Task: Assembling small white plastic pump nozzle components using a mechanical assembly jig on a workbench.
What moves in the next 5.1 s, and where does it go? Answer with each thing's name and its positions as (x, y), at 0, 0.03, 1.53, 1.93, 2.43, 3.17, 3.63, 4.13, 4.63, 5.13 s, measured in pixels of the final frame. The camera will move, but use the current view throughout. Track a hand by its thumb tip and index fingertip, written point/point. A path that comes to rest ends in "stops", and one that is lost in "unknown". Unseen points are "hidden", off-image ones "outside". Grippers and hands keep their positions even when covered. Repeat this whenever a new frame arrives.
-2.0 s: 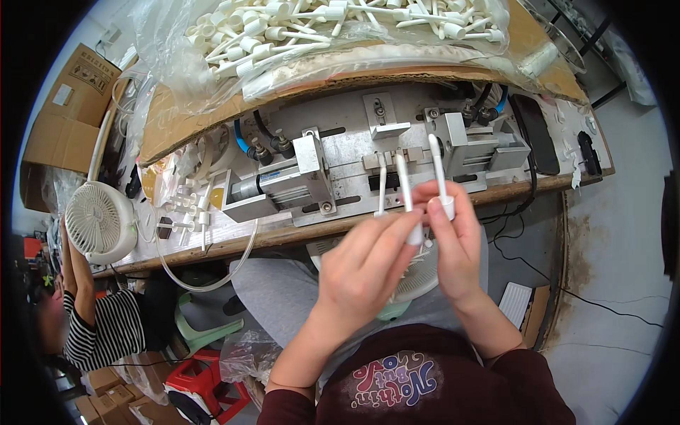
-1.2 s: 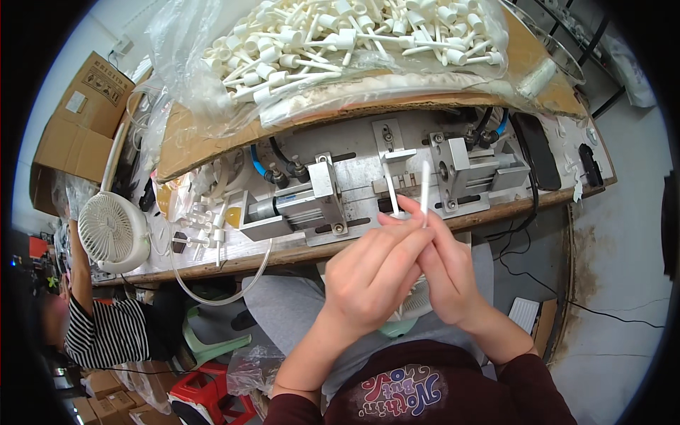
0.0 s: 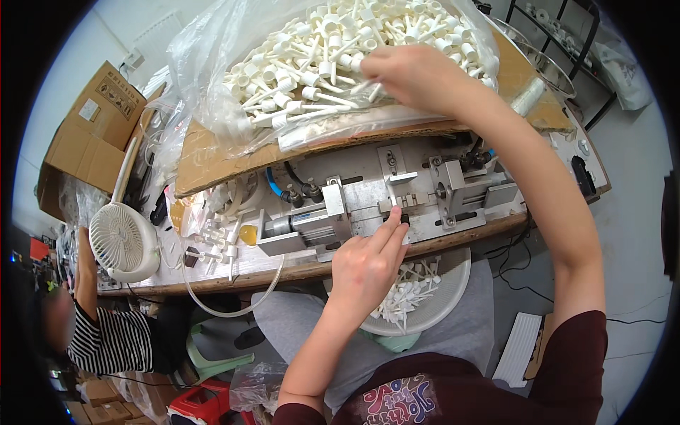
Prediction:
white plastic nozzle with stem: (375, 91) (377, 88) (395, 213) hidden hidden hidden hidden hidden hidden hidden
white plastic nozzle with stem: hidden hidden (410, 222) (393, 202) (398, 216) hidden hidden hidden hidden hidden
white plastic nozzle with stem: hidden hidden (392, 79) (390, 74) (420, 192) (395, 196) hidden hidden hidden hidden
white plastic nozzle with stem: hidden hidden hidden hidden hidden (359, 58) (390, 203) (390, 204) (392, 200) hidden
white plastic nozzle with stem: hidden hidden hidden hidden hidden hidden hidden (351, 87) (414, 123) (398, 224)
white plastic nozzle with stem: hidden hidden hidden hidden hidden hidden hidden (366, 84) (434, 132) (438, 205)
left hand: (402, 247)/(402, 228) (403, 248)/(401, 229) (411, 261)/(417, 235) (400, 249)/(402, 228) (388, 194)/(384, 175) (373, 67)/(357, 65) (396, 241)/(396, 217) (399, 252)/(401, 232) (401, 251)/(402, 228) (410, 261)/(406, 233)
right hand: (381, 77)/(371, 72) (381, 72)/(374, 65) (413, 188)/(419, 191) (404, 85)/(406, 69) (430, 229)/(431, 207) (402, 245)/(405, 226) (379, 80)/(393, 66) (386, 87)/(382, 78) (433, 125)/(412, 106) (437, 221)/(426, 193)

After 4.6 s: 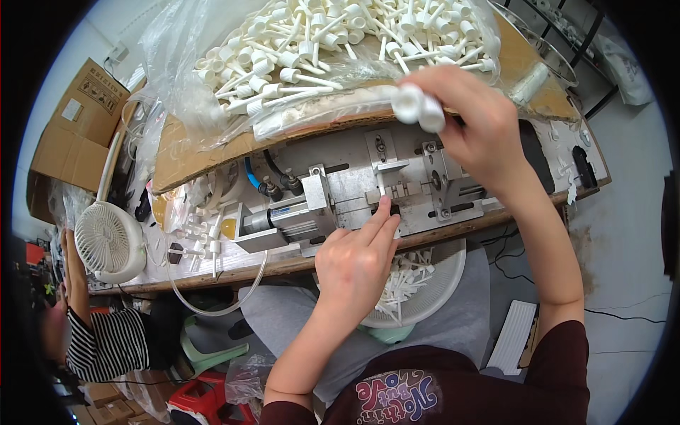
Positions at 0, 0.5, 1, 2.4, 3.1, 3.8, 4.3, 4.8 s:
white plastic nozzle with stem: (407, 104) (388, 217) (382, 190) hidden hidden hidden hidden hidden
white plastic nozzle with stem: (430, 115) (433, 197) (454, 186) (385, 187) (386, 207) (384, 191) hidden hidden
white plastic nozzle with stem: hidden hidden hidden hidden hidden (388, 80) (448, 168) (379, 188)
left hand: (393, 244)/(393, 220) (402, 257)/(398, 227) (392, 243)/(394, 220) (407, 247)/(388, 206) (397, 254)/(394, 234) (396, 241)/(395, 218) (392, 196)/(379, 169) (372, 83)/(346, 71)
right hand: (429, 107)/(405, 84) (432, 214)/(420, 183) (439, 227)/(444, 192) (433, 16)/(404, 2) (383, 64)/(369, 41) (393, 91)/(405, 83) (434, 204)/(440, 166) (398, 240)/(391, 225)

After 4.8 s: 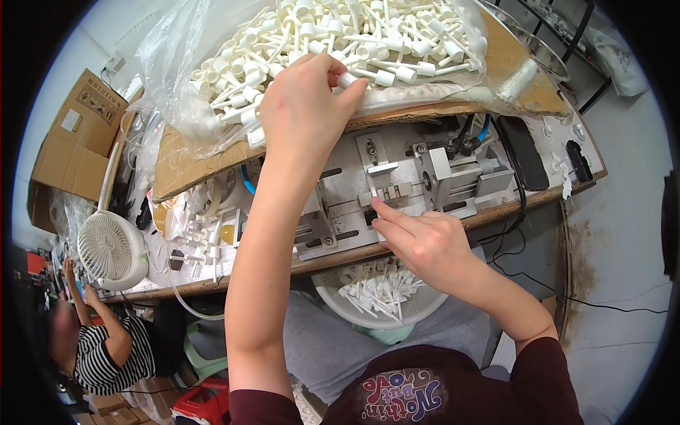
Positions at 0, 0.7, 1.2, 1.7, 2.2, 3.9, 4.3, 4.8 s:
white plastic nozzle with stem: (343, 78) (377, 202) (376, 186) hidden hidden hidden hidden hidden
white plastic nozzle with stem: hidden hidden hidden (400, 213) (377, 196) hidden hidden hidden
white plastic nozzle with stem: hidden hidden (379, 7) (440, 162) (461, 185) (381, 211) hidden hidden
white plastic nozzle with stem: hidden hidden hidden (451, 159) (482, 200) (419, 217) (380, 194) (377, 200)
left hand: (362, 89)/(337, 79) (387, 248)/(384, 229) (391, 243)/(387, 220) (380, 256)/(373, 208) (384, 244)/(386, 221) (331, 422)/(325, 398) outside outside
right hand: (394, 241)/(386, 226) (335, 68)/(323, 59) (364, 26)/(371, 16) (433, 164)/(420, 163) (447, 187)/(442, 168) (416, 256)/(422, 235) (395, 243)/(394, 236) (394, 232)/(392, 219)

